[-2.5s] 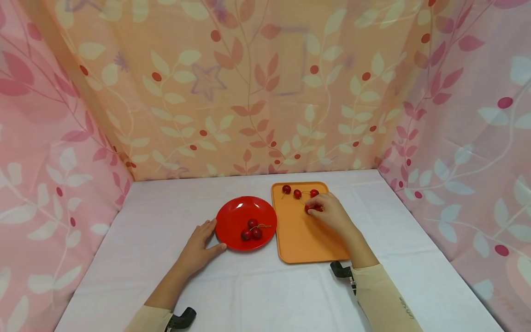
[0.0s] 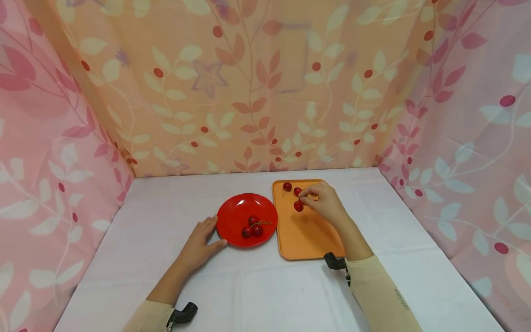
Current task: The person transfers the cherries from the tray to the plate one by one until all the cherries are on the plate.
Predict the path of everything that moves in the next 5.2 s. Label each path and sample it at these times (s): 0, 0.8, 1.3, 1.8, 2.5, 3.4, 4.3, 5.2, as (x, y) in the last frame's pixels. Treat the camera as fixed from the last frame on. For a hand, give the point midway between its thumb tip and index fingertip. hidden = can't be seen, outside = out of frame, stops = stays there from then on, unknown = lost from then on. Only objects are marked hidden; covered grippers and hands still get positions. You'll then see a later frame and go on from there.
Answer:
red cherry: (299, 206) (268, 204) (250, 212) (240, 223) hidden (238, 224) stops
right hand: (300, 198) (267, 197) (248, 206) (236, 217) (233, 226) (239, 225) (275, 214) (302, 203)

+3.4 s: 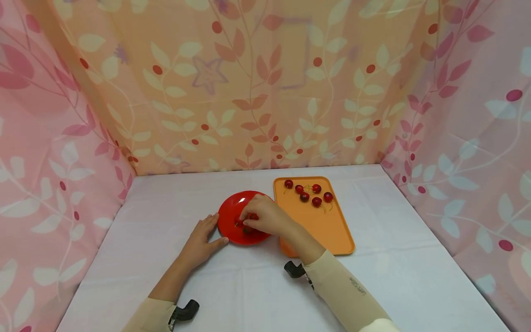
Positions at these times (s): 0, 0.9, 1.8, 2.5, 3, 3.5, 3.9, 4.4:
right hand: (240, 223) (277, 212) (304, 201) (323, 199) (323, 204) (322, 209) stops

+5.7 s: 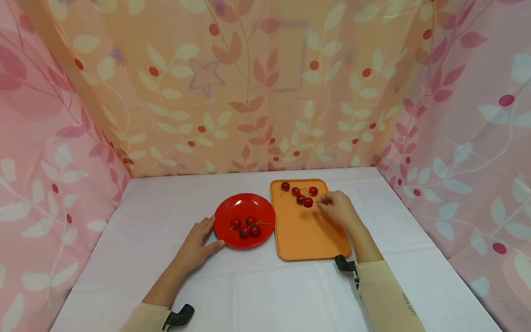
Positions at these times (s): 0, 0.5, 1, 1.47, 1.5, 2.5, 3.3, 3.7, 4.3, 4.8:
red cherry: (308, 202) (301, 200) (281, 193) (265, 190) (265, 190) (235, 204) (227, 219) (230, 213) stops
right hand: (317, 205) (307, 199) (290, 193) (275, 188) (274, 188) (241, 198) (232, 210) (234, 208) (240, 203) (249, 202)

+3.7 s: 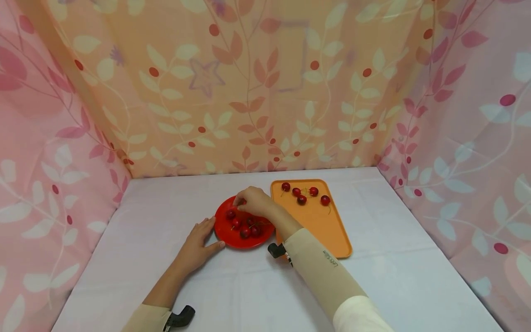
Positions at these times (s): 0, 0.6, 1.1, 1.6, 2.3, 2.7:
right hand: (234, 208) (240, 204) (250, 203) (270, 192) (292, 181) (301, 181)

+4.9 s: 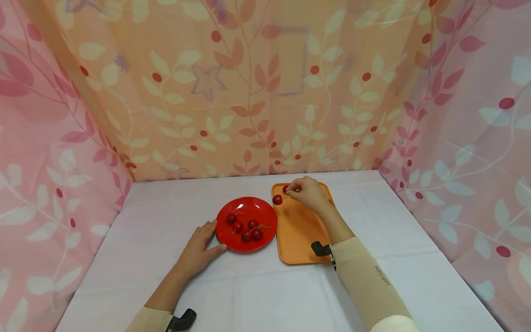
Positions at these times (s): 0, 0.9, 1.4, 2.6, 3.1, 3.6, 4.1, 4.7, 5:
dark red cherry: (277, 199) (254, 202) (242, 207) (237, 211) stops
right hand: (287, 193) (261, 196) (249, 199) (249, 200) (258, 196) (273, 192) (294, 188) (309, 193) (310, 196)

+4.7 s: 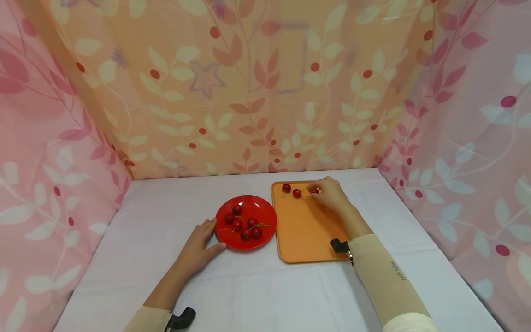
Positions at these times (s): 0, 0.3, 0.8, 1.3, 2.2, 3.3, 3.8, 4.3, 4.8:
bright red cherry: (297, 193) (297, 193) (297, 193) (300, 193) (292, 189) (269, 192) (257, 195) (252, 201) (248, 205)
right hand: (309, 192) (309, 195) (306, 198) (307, 199) (300, 194) (278, 195) (267, 199) (262, 203) (257, 207)

